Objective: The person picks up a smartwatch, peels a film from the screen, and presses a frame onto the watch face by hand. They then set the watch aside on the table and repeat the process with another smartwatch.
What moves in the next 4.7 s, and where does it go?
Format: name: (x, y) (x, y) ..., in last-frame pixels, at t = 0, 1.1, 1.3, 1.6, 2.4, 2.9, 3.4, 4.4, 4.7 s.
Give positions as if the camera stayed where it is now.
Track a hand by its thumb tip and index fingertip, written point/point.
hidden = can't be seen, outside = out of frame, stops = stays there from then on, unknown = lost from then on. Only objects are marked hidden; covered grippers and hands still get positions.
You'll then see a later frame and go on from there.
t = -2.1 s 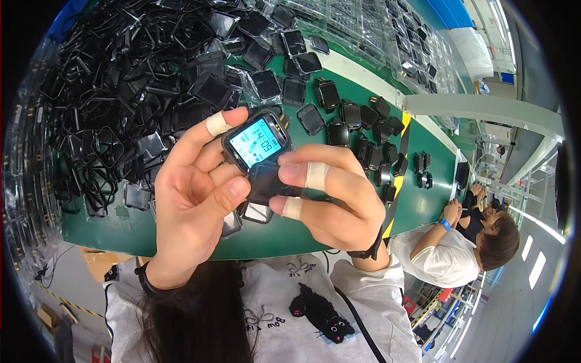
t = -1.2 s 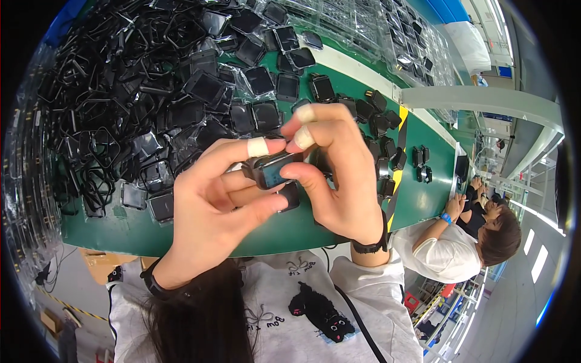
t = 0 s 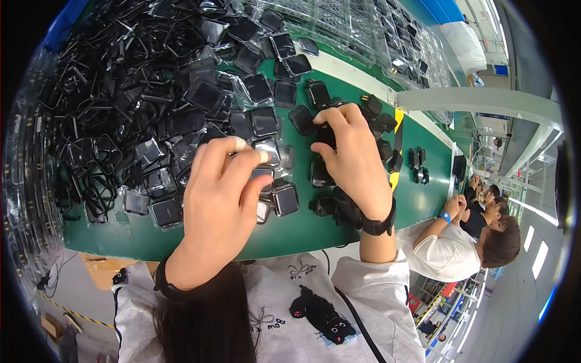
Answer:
black smartwatch: (265, 152) (160, 130) (209, 148) (214, 154) (170, 138) (230, 159) (254, 175) (270, 207) (276, 207)
tinted watch screen cover: hidden hidden hidden hidden (227, 169) (266, 197) (261, 179) (268, 205) (273, 206)
left hand: (255, 173)/(259, 147) (176, 157)/(165, 105) (219, 172)/(213, 119) (216, 168)/(212, 118) (177, 156)/(168, 108) (226, 187)/(221, 130) (245, 195)/(251, 139) (268, 205)/(259, 186) (275, 209)/(264, 196)
right hand: (316, 146)/(323, 117) (221, 145)/(214, 119) (241, 138)/(234, 102) (234, 150)/(226, 121) (264, 178)/(251, 182) (290, 207)/(289, 223) (283, 182)/(287, 155) (271, 210)/(286, 185) (274, 210)/(289, 192)

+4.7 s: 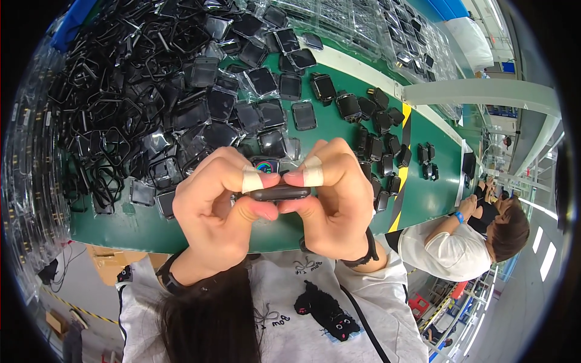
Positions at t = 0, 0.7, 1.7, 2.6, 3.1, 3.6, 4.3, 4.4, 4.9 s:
black smartwatch: (277, 192) (359, 109) hidden hidden (359, 114) stops
black smartwatch: hidden (287, 143) (218, 136) (152, 128) (219, 134) (260, 147) (272, 185) (271, 189) (281, 161)
tinted watch screen cover: (277, 194) (358, 110) hidden hidden hidden hidden hidden hidden hidden
tinted watch screen cover: hidden hidden hidden (208, 122) (271, 170) (265, 153) (272, 187) (271, 191) (281, 162)
left hand: (278, 197)/(268, 184) (286, 164)/(280, 123) (215, 156)/(208, 108) (141, 139)/(139, 106) (206, 149)/(199, 103) (258, 179)/(243, 116) (254, 181)/(260, 168) (252, 186)/(257, 177) (273, 174)/(258, 145)
right hand: (278, 200)/(292, 180) (350, 125)/(349, 94) (240, 117)/(232, 100) (233, 125)/(215, 108) (284, 188)/(287, 175) (281, 154)/(286, 115) (273, 190)/(284, 166) (272, 201)/(282, 175) (286, 174)/(296, 146)

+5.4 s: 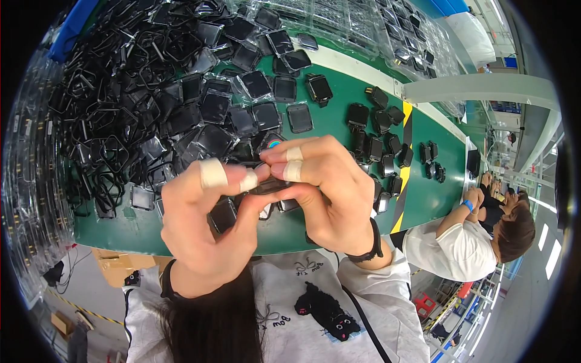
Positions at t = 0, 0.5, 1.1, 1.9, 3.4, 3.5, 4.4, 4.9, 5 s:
black smartwatch: (271, 185) (337, 124) hidden hidden hidden hidden hidden hidden hidden
black smartwatch: hidden hidden hidden (149, 133) (178, 124) (179, 125) (238, 148) (251, 171) (257, 175)
tinted watch screen cover: (271, 185) (336, 123) hidden hidden hidden hidden hidden hidden hidden
tinted watch screen cover: hidden hidden hidden hidden (214, 152) (215, 154) (242, 154) (253, 174) (257, 178)
black watch frame: hidden hidden hidden (235, 113) (178, 124) (179, 125) hidden hidden hidden
left hand: (257, 188)/(232, 169) (327, 219)/(340, 201) (342, 217)/(343, 208) (187, 155)/(144, 101) (187, 147)/(167, 95) (186, 146)/(167, 95) (247, 180)/(228, 109) (243, 182)/(237, 148) (246, 180)/(241, 153)
right hand: (282, 179)/(279, 167) (341, 115)/(340, 101) (226, 149)/(215, 137) (258, 141)/(244, 134) (227, 169)/(206, 118) (227, 169)/(207, 118) (257, 154)/(256, 116) (261, 191)/(269, 153) (265, 195)/(274, 158)

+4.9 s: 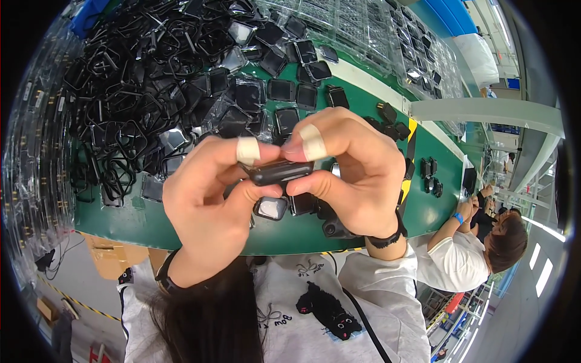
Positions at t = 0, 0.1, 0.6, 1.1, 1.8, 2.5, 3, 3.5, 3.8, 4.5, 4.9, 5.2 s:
black smartwatch: (279, 172) (284, 175) (292, 178) (336, 153) hidden hidden hidden hidden hidden hidden hidden hidden
black smartwatch: hidden hidden hidden hidden hidden (182, 133) (243, 163) (188, 132) (180, 118) (205, 121) (251, 135) (273, 151)
tinted watch screen cover: (281, 174) (284, 178) (291, 178) (335, 153) hidden hidden hidden hidden hidden hidden hidden hidden
tinted watch screen cover: hidden hidden hidden hidden hidden hidden hidden hidden hidden (251, 165) (284, 172) (277, 156)
black watch frame: hidden hidden hidden hidden hidden (221, 122) (244, 163) (188, 132) (180, 118) (205, 121) (251, 135) hidden
left hand: (268, 182)/(267, 148) (271, 180)/(271, 153) (294, 191)/(280, 169) (344, 235)/(353, 220) (320, 236)/(330, 216) (187, 154)/(171, 102) (246, 189)/(244, 132) (197, 154)/(180, 103) (189, 131)/(172, 93) (221, 151)/(200, 93) (254, 164)/(236, 101) (276, 183)/(268, 116)
right hand: (286, 191)/(299, 156) (289, 195)/(304, 161) (292, 191)/(305, 156) (344, 156)/(348, 136) (242, 175)/(228, 153) (260, 143)/(249, 122) (275, 168)/(262, 154) (263, 104)/(248, 81) (272, 119)/(259, 100) (273, 205)/(265, 197) (308, 168)/(307, 155) (303, 153)/(301, 120)

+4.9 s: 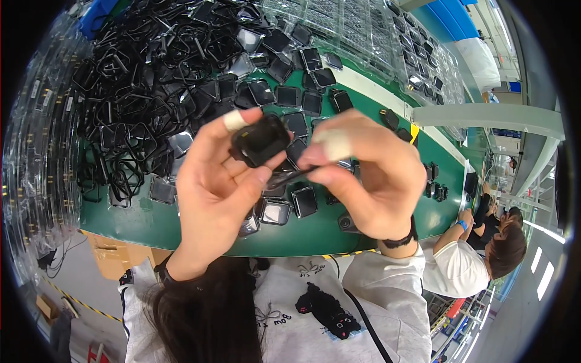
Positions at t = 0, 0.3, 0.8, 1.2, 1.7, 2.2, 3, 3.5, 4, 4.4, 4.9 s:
black smartwatch: (261, 140) (281, 156) (291, 190) (288, 205) (294, 198) (309, 205) (332, 229) (375, 191) hidden hidden hidden
black smartwatch: hidden hidden hidden hidden hidden hidden hidden (328, 213) (206, 166) (212, 139) (242, 157)
tinted watch screen cover: (292, 176) (286, 160) (293, 192) (288, 207) (294, 199) (309, 205) (332, 229) (375, 191) hidden hidden hidden
left hand: (263, 168)/(246, 106) (284, 186)/(277, 122) (274, 187)/(269, 153) (278, 205)/(275, 192) (269, 192)/(271, 168) (278, 205)/(284, 205) (329, 235)/(335, 216) (325, 216)/(334, 189) (209, 188)/(208, 133) (204, 154)/(200, 108) (240, 171)/(238, 126)
right hand: (315, 173)/(315, 160) (310, 158)/(309, 126) (296, 201)/(304, 172) (289, 223)/(300, 191) (297, 204)/(304, 187) (307, 210)/(318, 196) (333, 242)/(341, 221) (363, 208)/(377, 181) (254, 81)/(246, 62) (238, 159)/(222, 140) (263, 135)/(254, 115)

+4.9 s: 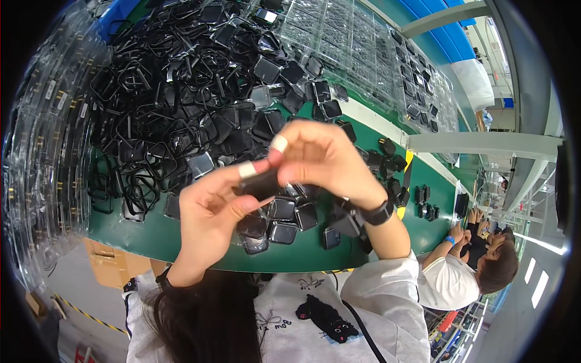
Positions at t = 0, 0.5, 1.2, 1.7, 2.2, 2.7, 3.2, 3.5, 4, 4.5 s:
black smartwatch: (261, 184) (220, 158) (293, 178) (299, 188) (343, 224) (388, 314) (315, 210) (319, 213) (340, 226) (318, 238)
tinted watch screen cover: hidden (265, 142) (301, 185) (301, 190) (343, 226) (388, 314) (315, 211) (319, 215) (340, 228) (318, 238)
left hand: (259, 197)/(257, 155) (213, 166)/(209, 133) (290, 203)/(291, 152) (296, 208)/(294, 159) (316, 249)/(330, 207) (345, 335)/(374, 337) (306, 222)/(309, 186) (304, 216)/(312, 197) (327, 231)/(330, 211) (313, 246)/(321, 226)
right hand: (280, 165)/(274, 147) (301, 154)/(291, 147) (323, 189)/(328, 168) (314, 188)/(319, 168) (341, 228)/(358, 230) (400, 319)/(417, 309) (327, 225)/(339, 203) (319, 220)/(334, 199) (336, 239)/(350, 211) (324, 246)/(328, 230)

